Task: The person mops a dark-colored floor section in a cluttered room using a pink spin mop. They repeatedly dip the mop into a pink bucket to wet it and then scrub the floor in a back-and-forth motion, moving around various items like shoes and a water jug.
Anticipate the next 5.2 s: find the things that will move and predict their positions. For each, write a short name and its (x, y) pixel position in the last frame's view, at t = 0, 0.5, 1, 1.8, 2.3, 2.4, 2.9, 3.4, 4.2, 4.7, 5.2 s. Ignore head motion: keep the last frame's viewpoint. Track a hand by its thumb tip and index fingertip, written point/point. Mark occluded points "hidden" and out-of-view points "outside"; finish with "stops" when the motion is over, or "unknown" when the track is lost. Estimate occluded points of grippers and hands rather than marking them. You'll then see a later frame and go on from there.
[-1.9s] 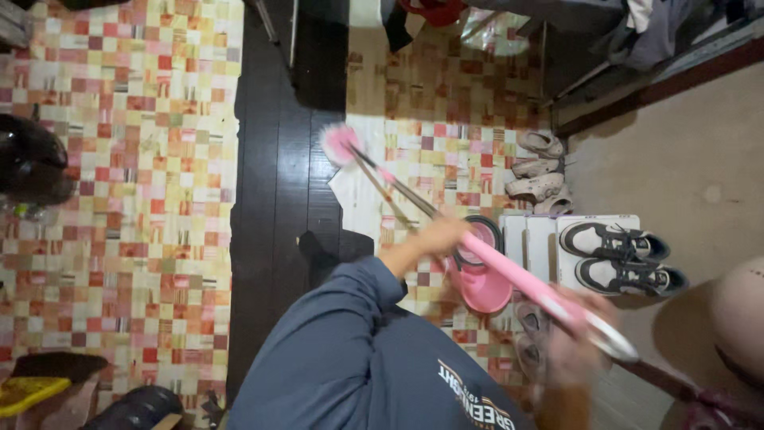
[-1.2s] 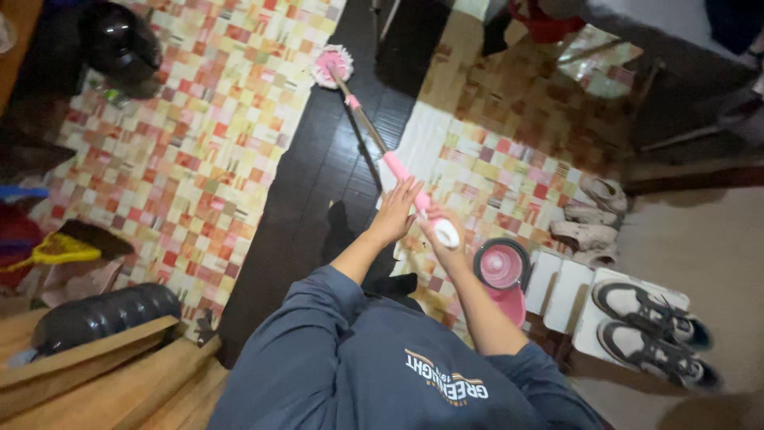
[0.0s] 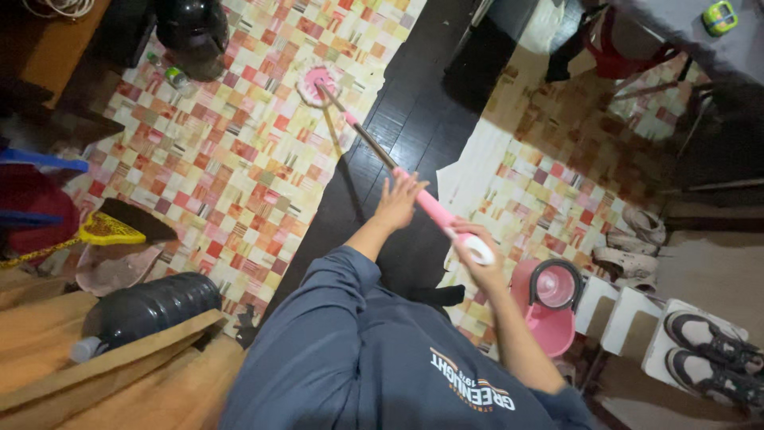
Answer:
pink spin mop: (398, 172) (466, 260) (454, 274) (386, 298) (517, 366) (503, 343) (410, 296) (380, 347) (281, 307) (343, 250) (296, 192)
left hand: (414, 211)/(426, 183) (466, 271)/(480, 254) (459, 273)/(465, 261) (403, 324)/(401, 281) (497, 392)/(528, 358) (486, 367)/(514, 333) (422, 374)/(422, 354) outside (196, 399)/(190, 374) (286, 289)/(286, 278) (196, 230)/(195, 211)
right hand: (458, 246)/(461, 233) (615, 365)/(630, 356) (597, 383)/(604, 374) (458, 392)/(463, 380) outside outside (415, 414)/(436, 368) (369, 367)/(367, 336) (290, 307)/(280, 281) (349, 253)/(344, 235) (293, 208)/(286, 187)

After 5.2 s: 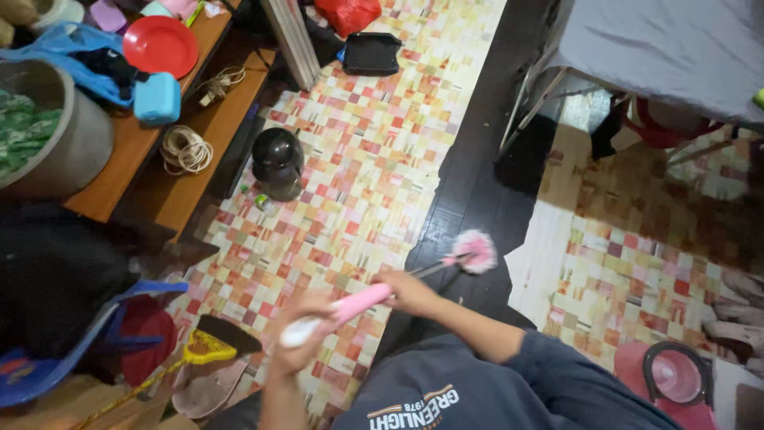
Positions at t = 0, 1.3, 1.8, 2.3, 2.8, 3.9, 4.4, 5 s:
pink spin mop: (392, 287) (288, 149) (420, 212) (327, 156) (469, 196) (526, 213) (383, 147) (305, 146)
left hand: (331, 325)/(330, 309) (189, 120)/(203, 112) (364, 187)/(372, 187) (231, 108)/(246, 99) (413, 196)/(418, 194) (484, 216)/(496, 213) (365, 175)/(372, 167) (255, 156)/(256, 145)
right hand: (381, 301)/(374, 283) (285, 176)/(287, 163) (410, 228)/(415, 220) (314, 181)/(323, 171) (446, 219)/(456, 198) (494, 239)/(503, 221) (368, 187)/(365, 168) (304, 188)/(300, 170)

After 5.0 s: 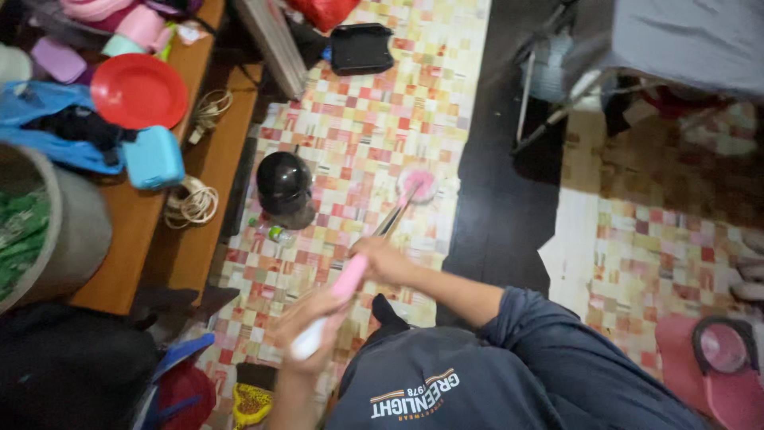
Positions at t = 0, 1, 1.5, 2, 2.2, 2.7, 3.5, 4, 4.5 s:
pink spin mop: (368, 251) (408, 138) (352, 214) (393, 120) (387, 141) (326, 325) (380, 213) (343, 241) (436, 95)
left hand: (339, 314)/(339, 303) (408, 186)/(412, 180) (315, 302)/(306, 288) (410, 164)/(414, 160) (411, 191)/(415, 183) outside (380, 280)/(373, 276) (284, 305)/(279, 300) (402, 143)/(405, 139)
right hand: (359, 277)/(351, 258) (408, 182)/(397, 162) (355, 251)/(342, 242) (404, 165)/(387, 143) (402, 182)/(384, 163) (333, 343)/(315, 337) (387, 243)/(373, 223) (342, 262)/(329, 248) (452, 188)/(454, 162)

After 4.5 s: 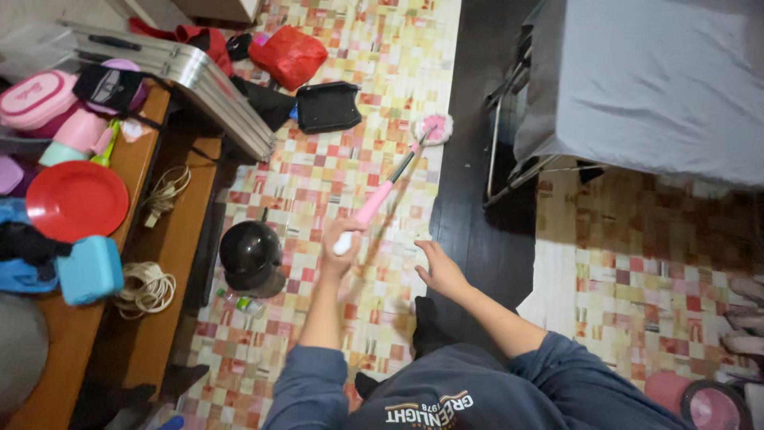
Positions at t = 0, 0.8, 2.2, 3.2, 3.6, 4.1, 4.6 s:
pink spin mop: (388, 185) (405, 203) (444, 314) (549, 338) (597, 390) (725, 377) (708, 401)
left hand: (356, 236)/(359, 232) (391, 261)/(394, 258) (397, 393)/(408, 389) (487, 388)/(498, 391) outside outside outside
right hand: (416, 269)/(416, 242) (398, 244)/(392, 216) (433, 317)/(433, 302) (514, 347)/(521, 324) (534, 384)/(555, 360) (708, 428)/(681, 394) outside

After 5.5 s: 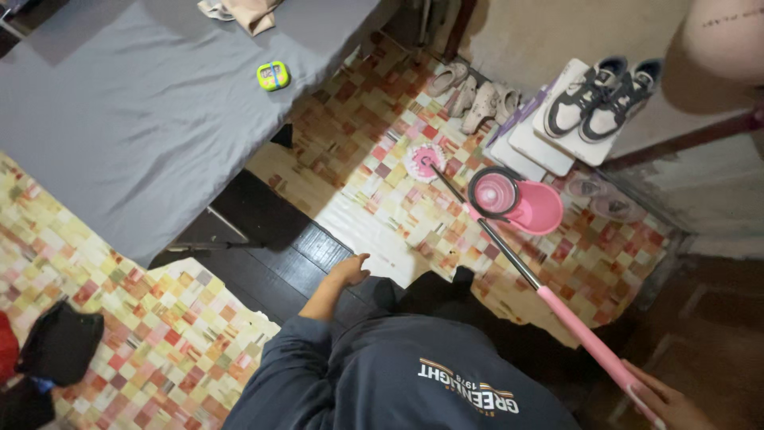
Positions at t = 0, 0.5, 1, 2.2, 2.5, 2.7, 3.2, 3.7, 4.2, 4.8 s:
pink spin mop: (543, 290) (463, 170) (572, 267) (597, 309) (462, 255) (398, 258) (566, 317) (446, 330) (504, 358) outside
left hand: (374, 272)/(374, 249) (424, 320)/(419, 296) (442, 301)/(438, 278) (401, 388)/(388, 369) outside/(419, 429) outside outside outside (557, 408)/(544, 385) outside/(456, 415)
right hand: (618, 367)/(610, 351) (499, 212)/(493, 190) (708, 331)/(690, 310) (749, 353)/(724, 325) (554, 281)/(539, 264) (456, 284)/(446, 264) (709, 340)/(681, 313) (527, 331)/(508, 314) (637, 356)/(604, 337) outside

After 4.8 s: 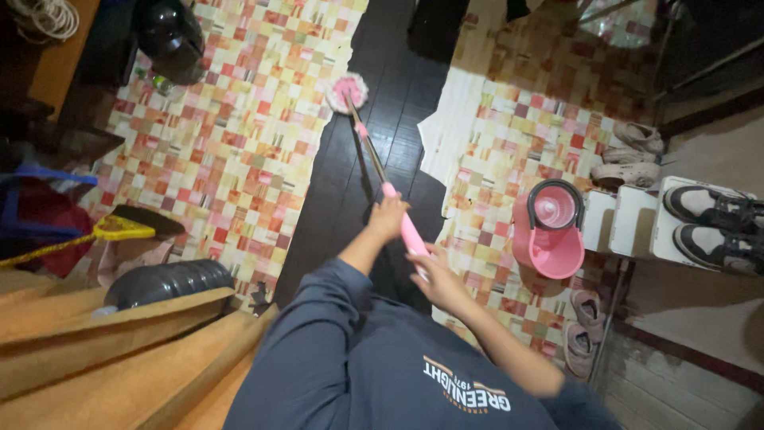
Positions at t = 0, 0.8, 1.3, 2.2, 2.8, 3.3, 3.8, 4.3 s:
pink spin mop: (388, 188) (433, 226) (313, 156) (340, 61) (357, 15) outside outside outside
left hand: (403, 226)/(410, 207) (475, 266)/(485, 252) (350, 185)/(356, 177) (369, 115)/(383, 94) (387, 62)/(393, 43) (342, 23)/(351, 4) outside (363, 31)/(374, 17)
right hand: (416, 280)/(412, 256) (559, 286)/(550, 277) (361, 223)/(353, 209) (386, 128)/(379, 108) (413, 53)/(412, 38) (363, 7)/outside outside (389, 5)/outside

